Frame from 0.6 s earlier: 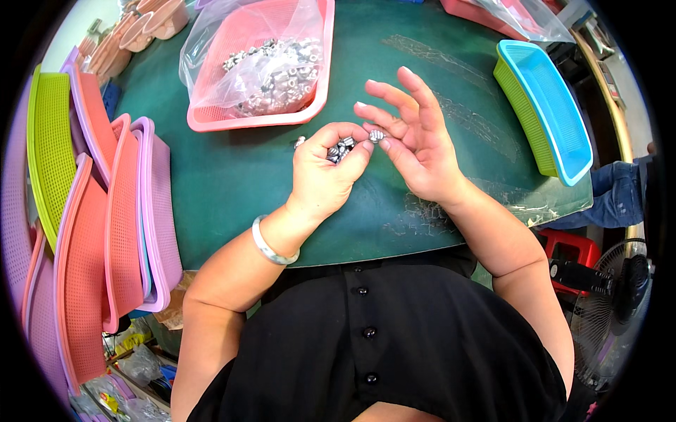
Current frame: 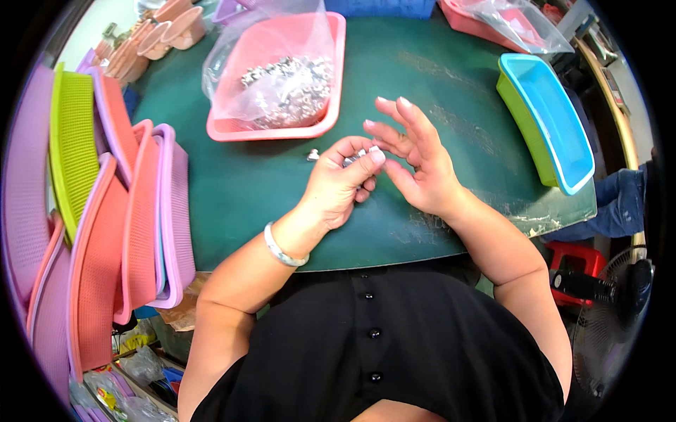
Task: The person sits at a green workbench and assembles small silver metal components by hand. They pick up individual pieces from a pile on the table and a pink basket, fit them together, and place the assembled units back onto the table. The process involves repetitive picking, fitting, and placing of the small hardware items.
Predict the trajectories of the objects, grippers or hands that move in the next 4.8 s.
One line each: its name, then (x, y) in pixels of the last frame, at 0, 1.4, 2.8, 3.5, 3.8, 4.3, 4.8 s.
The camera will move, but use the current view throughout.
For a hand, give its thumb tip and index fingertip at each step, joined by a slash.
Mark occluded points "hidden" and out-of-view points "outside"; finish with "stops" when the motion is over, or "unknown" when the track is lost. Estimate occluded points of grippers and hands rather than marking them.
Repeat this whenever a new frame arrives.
small silver metal part: hidden (359, 168) (384, 197) (382, 187) stops
small silver metal part: (313, 155) hidden (365, 189) stops
left hand: (379, 154)/(376, 150) (316, 157)/(318, 144) (350, 189)/(370, 189) stops
right hand: (386, 165)/(398, 99) (356, 180)/(352, 155) (385, 204)/(385, 191) (383, 197)/(382, 171) (384, 197)/(385, 162) (385, 199)/(384, 167) (380, 201)/(379, 178)

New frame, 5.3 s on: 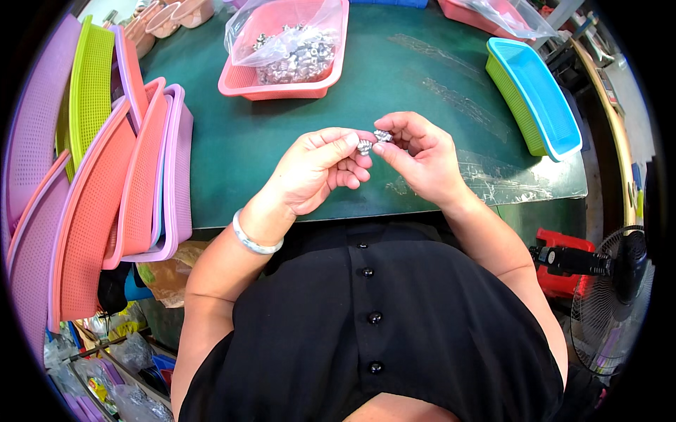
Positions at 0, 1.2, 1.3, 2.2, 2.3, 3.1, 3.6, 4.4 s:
left hand: (351, 133)/(371, 139) (349, 137)/(370, 145) (349, 137)/(370, 145) (351, 135)/(370, 142) (351, 135)/(369, 142) (358, 134)/(371, 140) (363, 134)/(374, 135) (286, 198)/(281, 178)
right hand: (377, 146)/(378, 127) (376, 154)/(376, 136) (375, 154)/(376, 136) (378, 152)/(378, 135) (378, 152)/(378, 135) (382, 150)/(379, 136) (383, 148)/(379, 132) outside

